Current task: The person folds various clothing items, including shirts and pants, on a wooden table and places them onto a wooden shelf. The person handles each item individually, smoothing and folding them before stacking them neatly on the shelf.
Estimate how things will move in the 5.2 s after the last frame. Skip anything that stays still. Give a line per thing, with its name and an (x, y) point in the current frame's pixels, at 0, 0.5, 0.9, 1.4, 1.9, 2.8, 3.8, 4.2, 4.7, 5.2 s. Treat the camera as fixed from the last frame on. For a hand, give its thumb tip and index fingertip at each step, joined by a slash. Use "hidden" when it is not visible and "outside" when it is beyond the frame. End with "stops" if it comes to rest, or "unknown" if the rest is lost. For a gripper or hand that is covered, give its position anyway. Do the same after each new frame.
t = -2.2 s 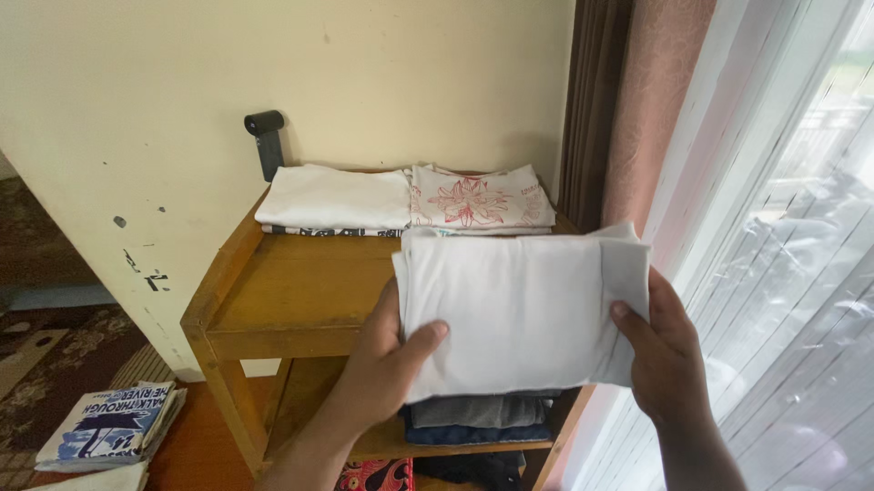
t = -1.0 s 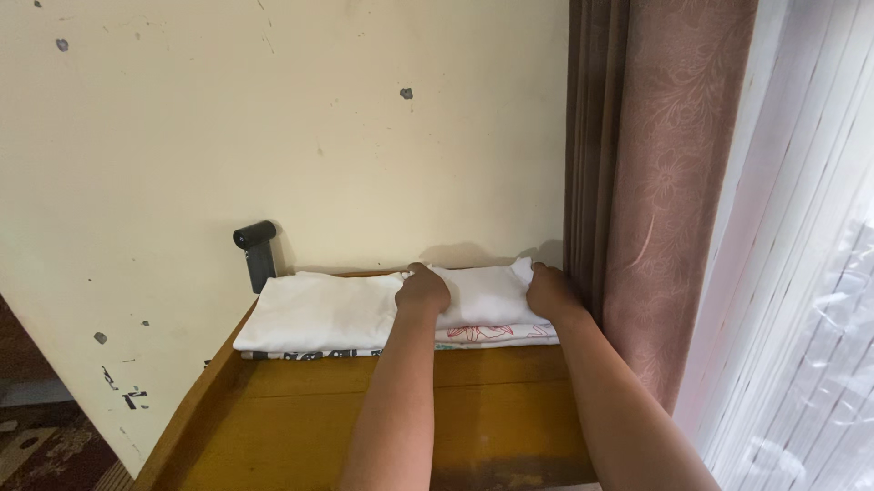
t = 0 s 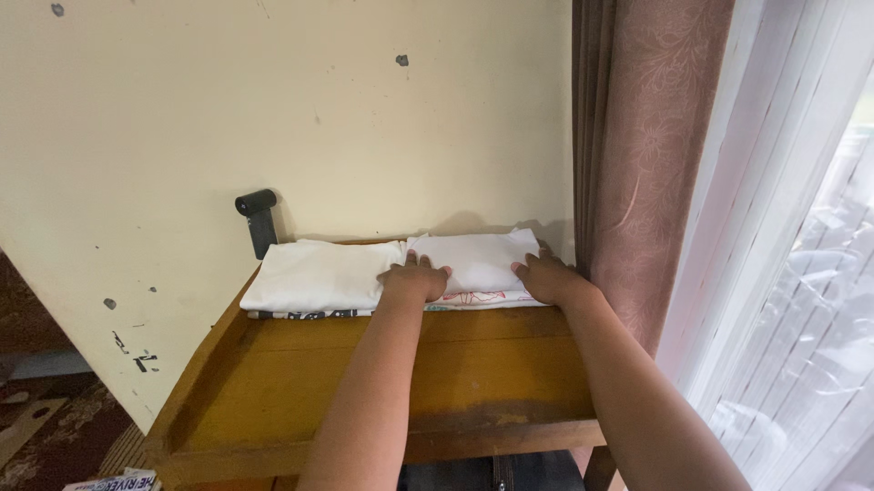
left hand: (445, 268)/(424, 254) (454, 371)/(436, 333) outside/(371, 452) outside outside outside outside outside outside outside
right hand: (520, 265)/(530, 258) (523, 325)/(531, 302) (537, 443)/(519, 389) outside outside outside outside outside outside outside

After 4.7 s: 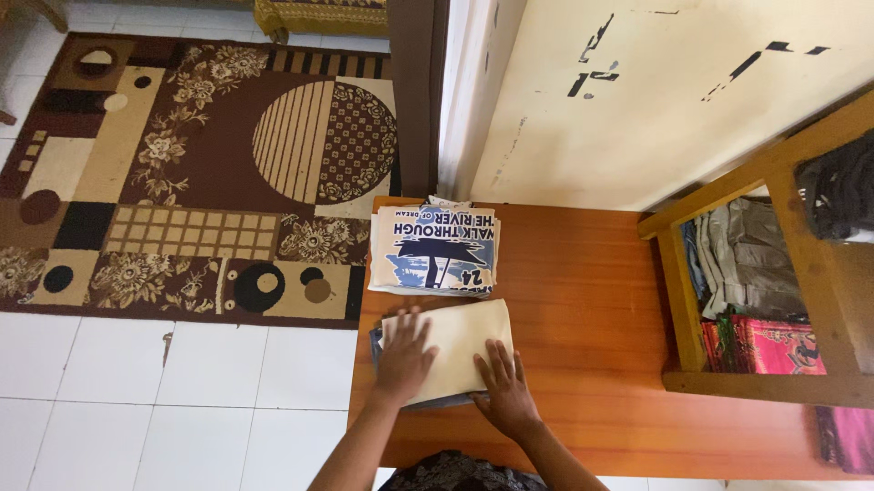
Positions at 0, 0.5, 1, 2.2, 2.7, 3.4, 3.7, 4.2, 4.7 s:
folded cream shirt: (451, 348) (453, 341) (487, 359) (452, 405) (566, 454) outside outside outside outside
left hand: (438, 346)/(427, 316) (408, 403)/(400, 391) (514, 413)/(516, 364) (432, 416)/(444, 388) (524, 485)/(548, 442) outside outside outside outside
right hand: (474, 396)/(479, 355) (455, 374)/(446, 343) (516, 351)/(496, 342) (492, 471)/(481, 432) (621, 468)/(598, 444) outside outside outside outside

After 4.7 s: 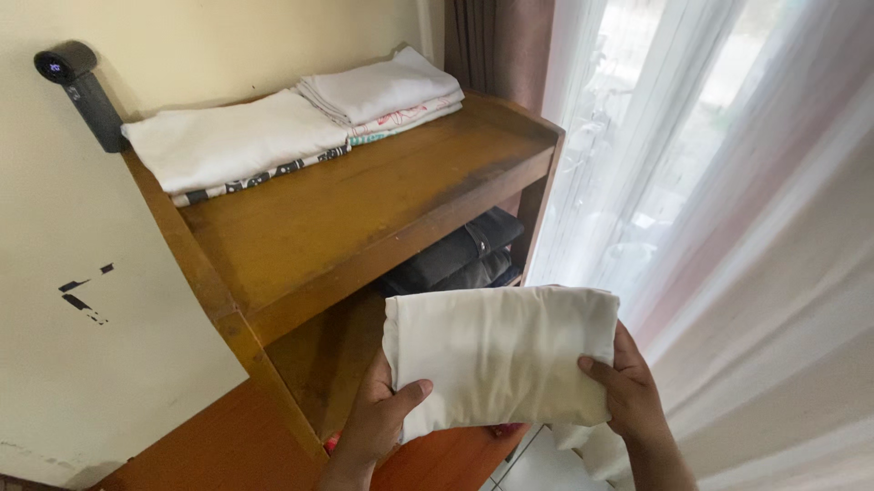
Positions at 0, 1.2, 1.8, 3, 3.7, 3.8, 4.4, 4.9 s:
folded cream shirt: (500, 357) (356, 92) (344, 121) (366, 124) (363, 93) (363, 93) (363, 93) hidden
left hand: (425, 384)/(421, 332) (330, 67)/(313, 55) (320, 89)/(290, 94) (384, 76)/(350, 79) (397, 96)/(372, 93) (411, 94)/(381, 80) outside/(213, 478) outside
right hand: (581, 361)/(589, 312) (455, 38)/outside (426, 78)/(409, 65) (414, 80)/(417, 73) (403, 77)/(395, 62) (414, 76)/(394, 68) (370, 361)/(293, 353) outside

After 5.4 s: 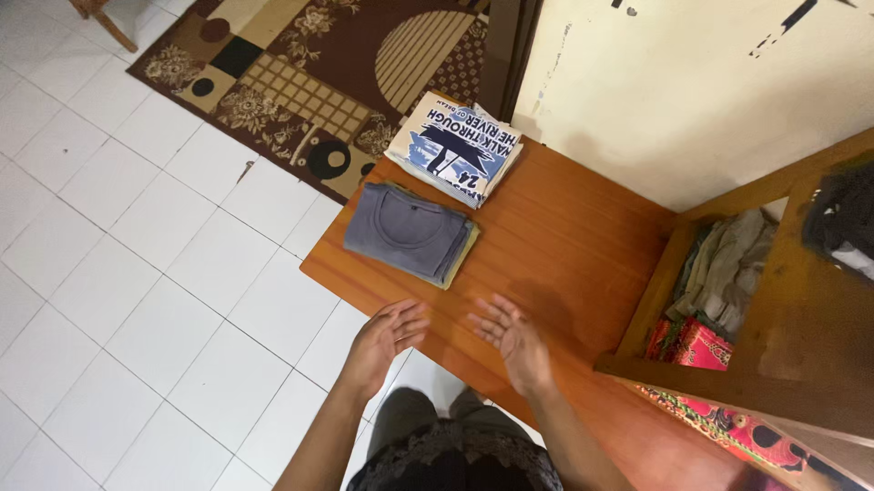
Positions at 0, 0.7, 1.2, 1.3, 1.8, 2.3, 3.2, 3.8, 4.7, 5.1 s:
stack of shirts with blue graphic print: (455, 147) (455, 147) (455, 147) (455, 147) (437, 147) (464, 164) (501, 321) (508, 339) (514, 327) (508, 328)
left hand: (393, 311)/(414, 302) (366, 236)/(364, 227) (372, 180)/(372, 177) (378, 171)/(375, 167) (394, 145)/(390, 140) (417, 171)/(416, 172) (440, 321)/(445, 312) (427, 332)/(429, 328) (389, 299)/(392, 295) (370, 268)/(364, 260)
right hand: (516, 308)/(492, 295) (466, 273)/(467, 278) (454, 255)/(475, 256) (463, 246)/(476, 249) (466, 191)/(474, 202) (492, 203)/(493, 209) (531, 380)/(522, 379) (470, 375)/(503, 338) (480, 367)/(509, 331) (477, 339)/(510, 324)

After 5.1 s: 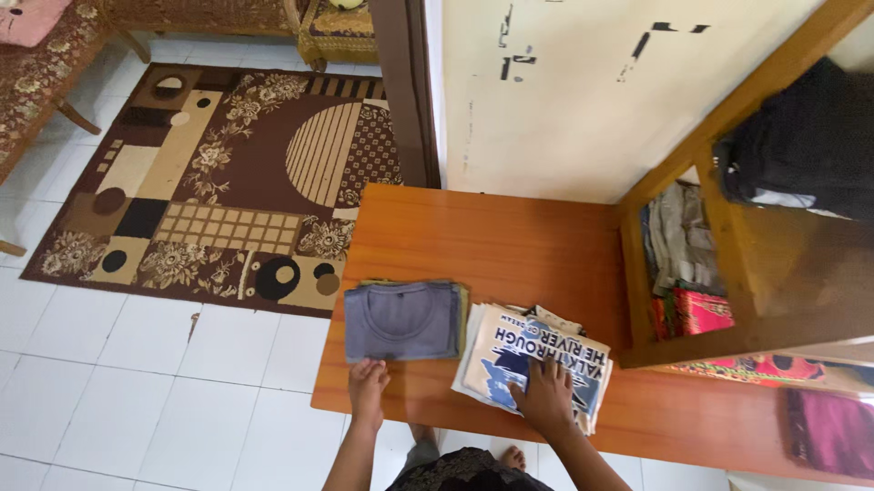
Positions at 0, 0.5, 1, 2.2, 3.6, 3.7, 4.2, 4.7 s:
folded slate-blue T-shirt: (402, 321) (402, 321) (401, 305) (585, 410) outside outside outside outside
left hand: (381, 360)/(371, 354) (356, 342)/(360, 349) (379, 320)/(383, 315) (582, 422)/(597, 420) outside outside outside outside
right hand: (511, 385)/(532, 358) (399, 368)/(393, 335) (388, 338)/(398, 300) (625, 461)/(639, 429) outside outside outside outside

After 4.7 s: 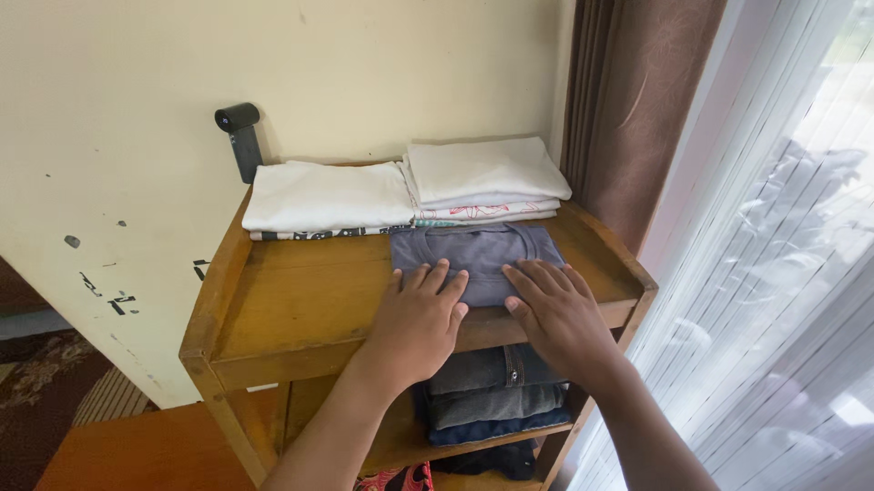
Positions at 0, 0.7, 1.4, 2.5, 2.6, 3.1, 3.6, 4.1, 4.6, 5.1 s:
folded slate-blue T-shirt: (477, 262) (513, 250) (520, 267) hidden hidden hidden hidden hidden hidden hidden
left hand: (468, 310)/(460, 272) (517, 301)/(495, 261) (413, 458)/(399, 401) outside outside outside outside outside outside outside
right hand: (510, 300)/(510, 265) (550, 280)/(552, 255) (512, 385)/(542, 344) outside outside outside outside outside outside outside

